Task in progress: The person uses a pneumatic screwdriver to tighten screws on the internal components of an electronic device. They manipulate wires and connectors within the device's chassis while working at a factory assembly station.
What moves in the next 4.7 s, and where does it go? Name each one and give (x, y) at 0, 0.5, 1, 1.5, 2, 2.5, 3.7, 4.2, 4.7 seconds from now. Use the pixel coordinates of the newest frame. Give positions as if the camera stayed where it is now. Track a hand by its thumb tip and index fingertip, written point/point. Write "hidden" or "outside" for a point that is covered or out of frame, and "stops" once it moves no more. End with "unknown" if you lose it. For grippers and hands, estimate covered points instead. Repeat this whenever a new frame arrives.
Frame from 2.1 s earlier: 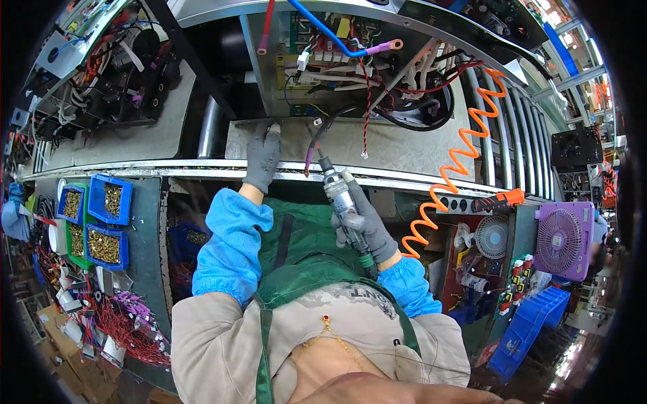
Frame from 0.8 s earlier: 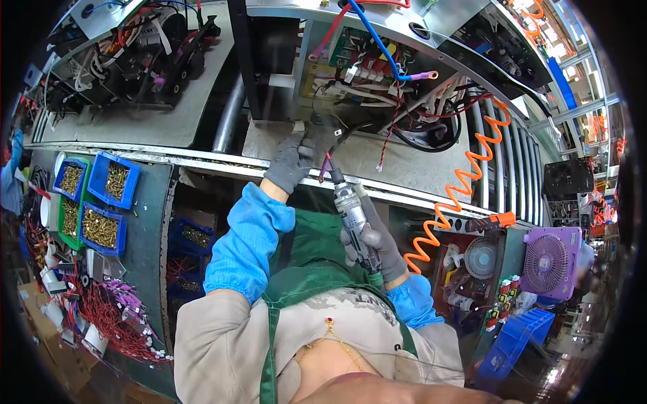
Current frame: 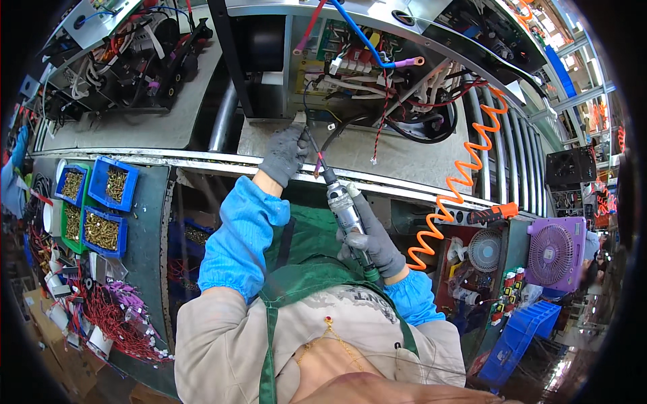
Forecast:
pneumatic screwdriver: (346, 214) (345, 216) (345, 220) (368, 202) (369, 205) (359, 205) (346, 188) (348, 192) (348, 195)
left hand: (301, 119)/(305, 132) (287, 121)/(300, 135) (299, 129)/(304, 140) (315, 107)/(319, 117) (308, 122)/(301, 132) (313, 116)/(311, 124) (309, 108)/(308, 96) (306, 112)/(307, 102) (305, 115)/(306, 108)
right hand: (349, 242)/(351, 187) (357, 243)/(351, 189) (358, 246)/(349, 195) (387, 224)/(373, 179) (385, 229)/(373, 184) (373, 226)/(361, 180) (354, 200)/(351, 163) (354, 207)/(353, 166) (356, 210)/(354, 168)

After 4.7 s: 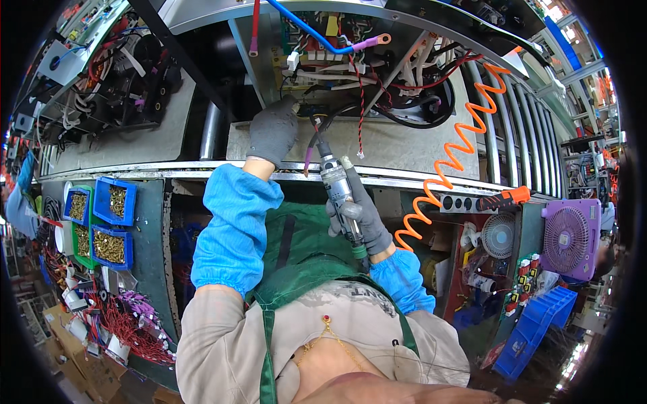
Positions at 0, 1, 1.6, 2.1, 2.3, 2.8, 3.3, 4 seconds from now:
pneumatic screwdriver: (339, 192) (335, 184) (333, 180) (332, 173) stops
left hand: (289, 113)/(291, 105) (289, 102)/(292, 93) (300, 90)/(299, 81) (297, 88)/(295, 84) (296, 88)/(295, 85) (302, 83)/(295, 82) (300, 81)/(294, 81) (294, 83)/(291, 84)
right hand: (346, 209)/(345, 162) (339, 197)/(342, 151) (331, 193)/(340, 148) (328, 190)/(336, 145) (326, 187)/(336, 145) (327, 185)/(334, 145) (319, 185)/(332, 146) (315, 188)/(332, 148)

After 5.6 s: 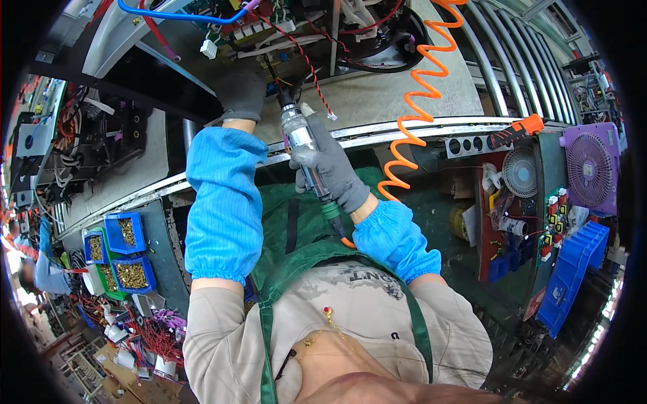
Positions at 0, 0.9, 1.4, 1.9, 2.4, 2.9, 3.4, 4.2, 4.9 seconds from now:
pneumatic screwdriver: (302, 144) (324, 155) (408, 172) (433, 171) (465, 158) (530, 79) (536, 79) (554, 64) (561, 59)
left hand: (258, 67)/(252, 71) (262, 85)/(262, 76) (325, 38)/(342, 45) (376, 27)/(383, 43) (418, 5)/(424, 15) outside outside outside outside
right hand: (298, 155)/(305, 109) (322, 178)/(320, 115) (413, 214)/(409, 135) (429, 211)/(435, 133) (480, 202)/(463, 119) (542, 135)/(525, 38) (542, 125)/(523, 36) (542, 89)/(524, 23) (555, 68)/outside

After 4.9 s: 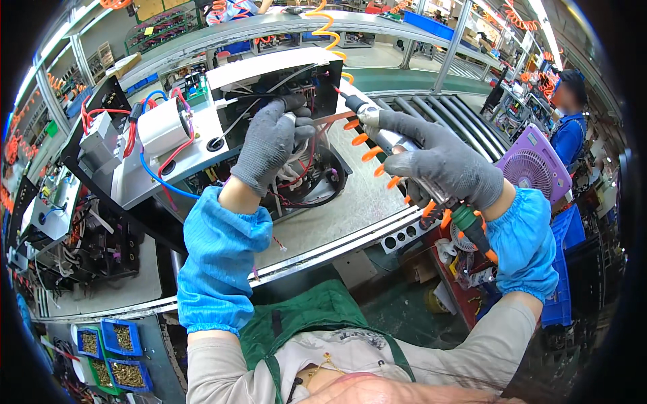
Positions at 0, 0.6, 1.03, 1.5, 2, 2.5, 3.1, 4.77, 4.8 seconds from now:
pneumatic screwdriver: (402, 154) (398, 154) (403, 217) (410, 222) (415, 210) (411, 200) (400, 188) (389, 177) (389, 178)
left hand: (295, 115)/(305, 104) (314, 119)/(320, 128) (312, 123)/(322, 131) (324, 126)/(333, 132) (335, 117)/(321, 109) (334, 109)/(320, 107) (320, 106)/(311, 107) (326, 130)/(319, 133) (324, 131)/(317, 135)
right hand: (391, 168)/(372, 125) (388, 178)/(371, 134) (402, 257)/(387, 206) (419, 253)/(393, 206) (425, 246)/(405, 194) (416, 230)/(399, 178) (414, 209)/(385, 168) (384, 165)/(362, 139) (383, 164)/(361, 140)

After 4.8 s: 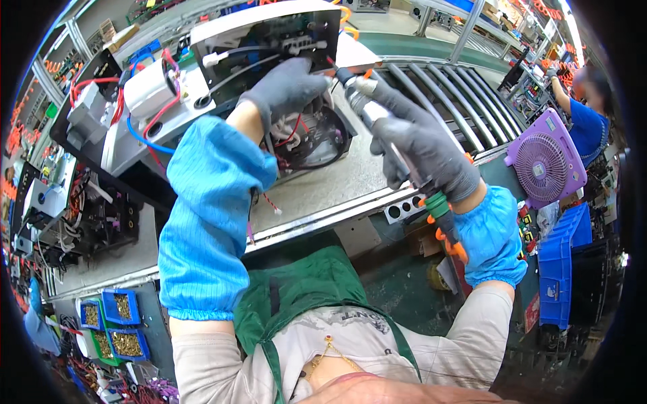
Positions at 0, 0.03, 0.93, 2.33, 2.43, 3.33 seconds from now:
pneumatic screwdriver: (389, 136) (389, 138) (320, 188) (303, 188) (303, 188) hidden
black cable with purple-sleeved terminal: hidden hidden (258, 193) (249, 186) (252, 176) hidden
left hand: (327, 87)/(320, 91) (325, 88)/(319, 93) (237, 218)/(234, 205) (249, 200)/(248, 183) (256, 187)/(256, 181) (302, 181)/(299, 181)
right hand: (386, 124)/(365, 96) (385, 123)/(364, 97) (330, 188)/(321, 177) (260, 163)/(273, 159) (268, 163)/(275, 159) (290, 180)/(286, 173)

